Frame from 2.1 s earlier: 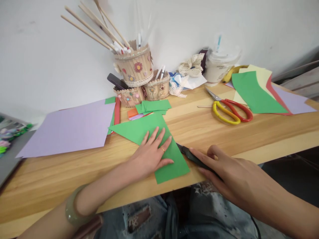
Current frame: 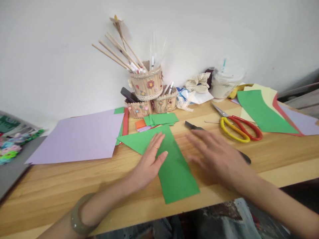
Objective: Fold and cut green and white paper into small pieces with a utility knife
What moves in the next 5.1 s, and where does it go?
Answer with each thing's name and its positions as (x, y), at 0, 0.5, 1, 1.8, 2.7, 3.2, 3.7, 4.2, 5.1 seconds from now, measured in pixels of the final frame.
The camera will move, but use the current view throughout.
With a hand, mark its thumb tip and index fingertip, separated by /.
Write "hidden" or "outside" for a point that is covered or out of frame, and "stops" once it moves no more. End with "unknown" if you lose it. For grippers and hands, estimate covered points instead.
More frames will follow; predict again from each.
green paper square: (152, 145) (152, 145) (152, 145) (165, 159) (168, 158) (171, 164) (177, 162) (185, 168) (182, 187)
long green paper strip: (180, 183) (198, 200) outside (312, 148) (317, 180) (282, 127) (260, 95) (274, 115) (274, 115)
left hand: (167, 151)/(164, 135) (162, 145)/(156, 133) (164, 153)/(164, 137) (165, 158)/(161, 138) (156, 148)/(157, 137) (156, 150)/(156, 144) (159, 149)/(151, 155) (154, 152)/(166, 146) (142, 197)/(147, 203)
right hand: (189, 154)/(186, 136) outside/(211, 220) (318, 112)/outside (197, 161)/(193, 143) (255, 162)/(254, 145) unknown

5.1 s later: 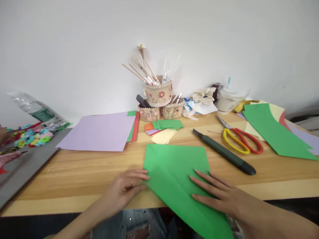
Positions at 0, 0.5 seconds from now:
green paper square: (180, 185) (180, 171)
left hand: (146, 185)/(149, 192) (146, 170)/(139, 184)
right hand: outside/(195, 198) (220, 174)/(211, 155)

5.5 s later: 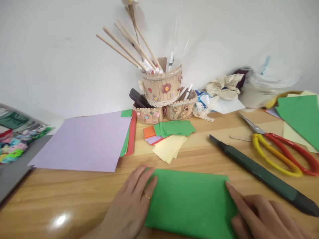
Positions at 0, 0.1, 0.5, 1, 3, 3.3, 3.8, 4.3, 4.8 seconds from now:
green paper square: (189, 202) (189, 204) (191, 204) (196, 205) outside outside (187, 217) (194, 180) (199, 183)
left hand: (145, 191)/(161, 180) (154, 199)/(175, 196) (167, 214)/(178, 203) (167, 217)/(178, 193) outside outside outside/(175, 218) (181, 209)/(181, 188) (181, 208)/(182, 189)

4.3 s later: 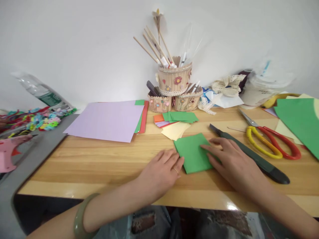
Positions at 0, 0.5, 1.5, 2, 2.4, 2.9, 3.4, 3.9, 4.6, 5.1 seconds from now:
green paper square: (194, 153) (197, 154) (195, 153) (194, 152) (193, 153) (193, 153) (193, 152) (196, 156) (197, 159) (197, 160)
left hand: (181, 172)/(182, 158) (181, 171)/(184, 159) (179, 168)/(182, 163) (180, 170)/(180, 166) (180, 168)/(180, 166) (178, 168)/(180, 164) (180, 168)/(180, 166) (168, 155)/(179, 152) (169, 171)/(190, 171) (175, 179)/(187, 173)
right hand: (209, 152)/(201, 146) (191, 166)/(181, 151) (192, 165)/(178, 152) (191, 165)/(177, 150) (191, 166)/(177, 154) (191, 167)/(178, 158) (191, 167)/(178, 157) (189, 184)/(178, 154) (206, 238)/(192, 174) (235, 205)/(232, 170)

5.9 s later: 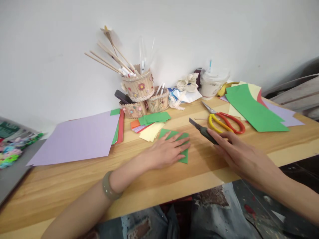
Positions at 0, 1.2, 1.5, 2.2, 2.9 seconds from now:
dark green utility knife: (209, 136) (207, 174) (208, 174) (209, 171) (207, 159)
left hand: (185, 157)/(190, 145) (186, 148)/(190, 136) (186, 149)/(190, 136) (186, 149)/(189, 136) (186, 149)/(187, 134)
right hand: (218, 148)/(207, 130) (238, 195)/(204, 167) (235, 195)/(206, 167) (235, 191)/(207, 164) (218, 173)/(203, 153)

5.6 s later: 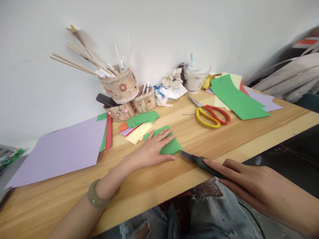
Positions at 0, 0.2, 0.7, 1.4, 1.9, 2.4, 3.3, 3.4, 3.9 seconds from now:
dark green utility knife: (205, 165) (203, 168) (201, 163) (201, 161) (196, 152) (186, 137) (206, 165) (205, 168) (204, 165)
left hand: (176, 160)/(175, 135) (176, 158)/(176, 134) (174, 151)/(175, 135) (173, 150)/(169, 130) (173, 150)/(170, 130) (173, 150)/(168, 129) (173, 160)/(167, 129) stops
right hand: (224, 180)/(202, 164) (221, 181)/(200, 165) (219, 175)/(200, 158) (219, 173)/(199, 156) (206, 160)/(193, 146) (191, 142)/(181, 133) (227, 178)/(204, 161) (226, 178)/(203, 163) (222, 176)/(202, 160)

